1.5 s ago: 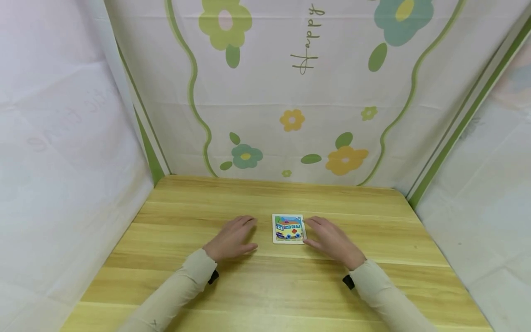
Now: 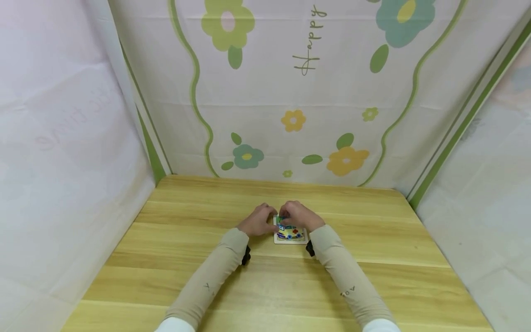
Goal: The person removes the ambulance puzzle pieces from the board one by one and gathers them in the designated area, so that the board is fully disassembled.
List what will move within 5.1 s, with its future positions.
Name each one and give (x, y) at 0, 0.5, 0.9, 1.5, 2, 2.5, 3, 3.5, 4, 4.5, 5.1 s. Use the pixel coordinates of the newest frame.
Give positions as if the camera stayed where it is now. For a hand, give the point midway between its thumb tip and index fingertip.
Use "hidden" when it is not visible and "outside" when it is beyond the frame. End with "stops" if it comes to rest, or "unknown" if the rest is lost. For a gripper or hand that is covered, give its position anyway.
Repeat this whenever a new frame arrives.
green tree corner puzzle piece: (280, 220) (280, 220) (280, 221) (281, 220) (281, 219) (281, 219) (282, 217) (306, 219) (318, 223) stops
right hand: (280, 224) (279, 224) (279, 224) (283, 221) (283, 221) (280, 216) (285, 214) (309, 214) (322, 221) (321, 221) (315, 219)

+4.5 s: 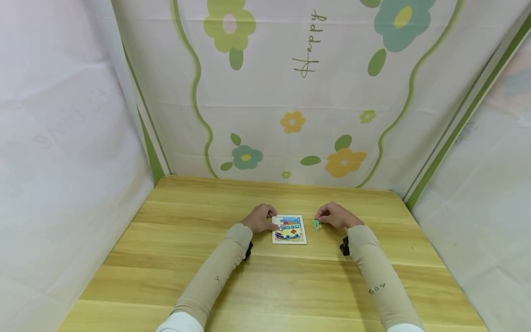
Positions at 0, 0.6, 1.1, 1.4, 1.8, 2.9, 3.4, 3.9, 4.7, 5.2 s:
blue puzzle piece with red siren: (288, 220) (288, 220) (288, 220) (288, 220) (287, 220) (287, 221) (288, 220) (287, 219) (290, 218) (311, 221)
right hand: (319, 221) (313, 220) (296, 220) (292, 224) (291, 224) (291, 224) (291, 223) (290, 219) (294, 216) (314, 218)

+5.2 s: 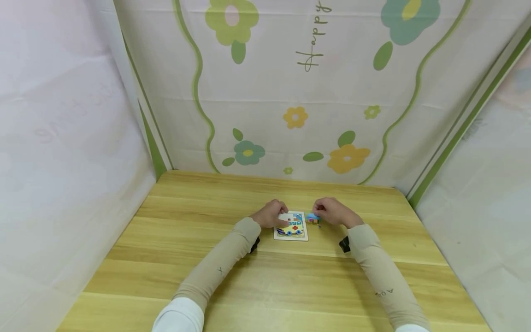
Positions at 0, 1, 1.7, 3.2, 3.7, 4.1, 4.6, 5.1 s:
blue puzzle piece with red siren: (313, 218) (333, 220) stops
blue sky corner puzzle piece: (299, 218) (299, 218) (299, 218) (299, 218) (299, 218) (298, 218) (299, 217) (320, 215)
right hand: (316, 215) (337, 219) (330, 219) (300, 223) (300, 222) (300, 219) (301, 215) (322, 213)

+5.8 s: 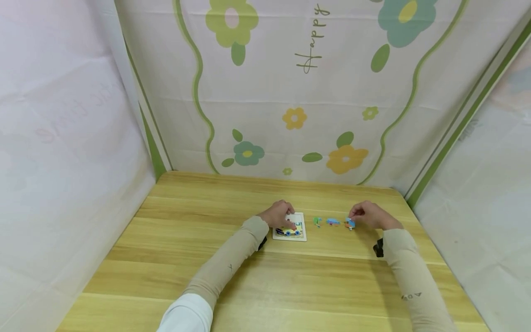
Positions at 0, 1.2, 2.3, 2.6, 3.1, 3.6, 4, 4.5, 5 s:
ambulance windshield puzzle piece: hidden hidden (280, 224) (280, 224) (281, 224) (280, 224) (281, 222) (296, 221) (318, 228)
left hand: (295, 222) (295, 221) (281, 227) stops
right hand: (353, 221) (341, 218) (283, 229) (283, 229) (283, 228) (283, 223) (284, 221) (301, 219) (323, 226)

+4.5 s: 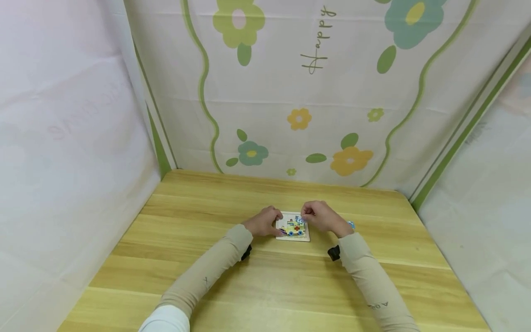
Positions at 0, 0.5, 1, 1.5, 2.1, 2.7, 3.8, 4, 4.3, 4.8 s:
ambulance windshield puzzle piece: (300, 221) (321, 228) (324, 236) stops
yellow ambulance window puzzle piece: (291, 225) (291, 225) (291, 225) (291, 225) (291, 225) (291, 225) (292, 224) (293, 224) (293, 225) (308, 224)
right hand: (304, 219) (326, 227) (328, 235) (328, 232) (318, 229) (296, 223) (295, 223) (295, 221) (295, 220) (312, 219)

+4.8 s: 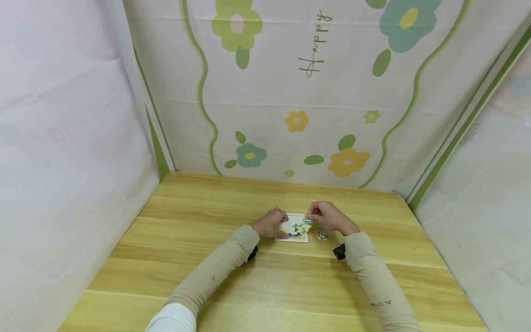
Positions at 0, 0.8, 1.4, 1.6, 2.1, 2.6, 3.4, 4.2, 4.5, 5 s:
yellow ambulance window puzzle piece: (306, 225) (339, 235) stops
ambulance rear puzzle piece with red cross: (298, 229) (298, 229) (298, 229) (298, 229) (298, 229) (298, 229) (300, 227) (302, 224) (317, 226) (351, 237)
right hand: (310, 220) (343, 229) (341, 231) (339, 231) (338, 230) (317, 227) (301, 228) (307, 221) (322, 225) (356, 236)

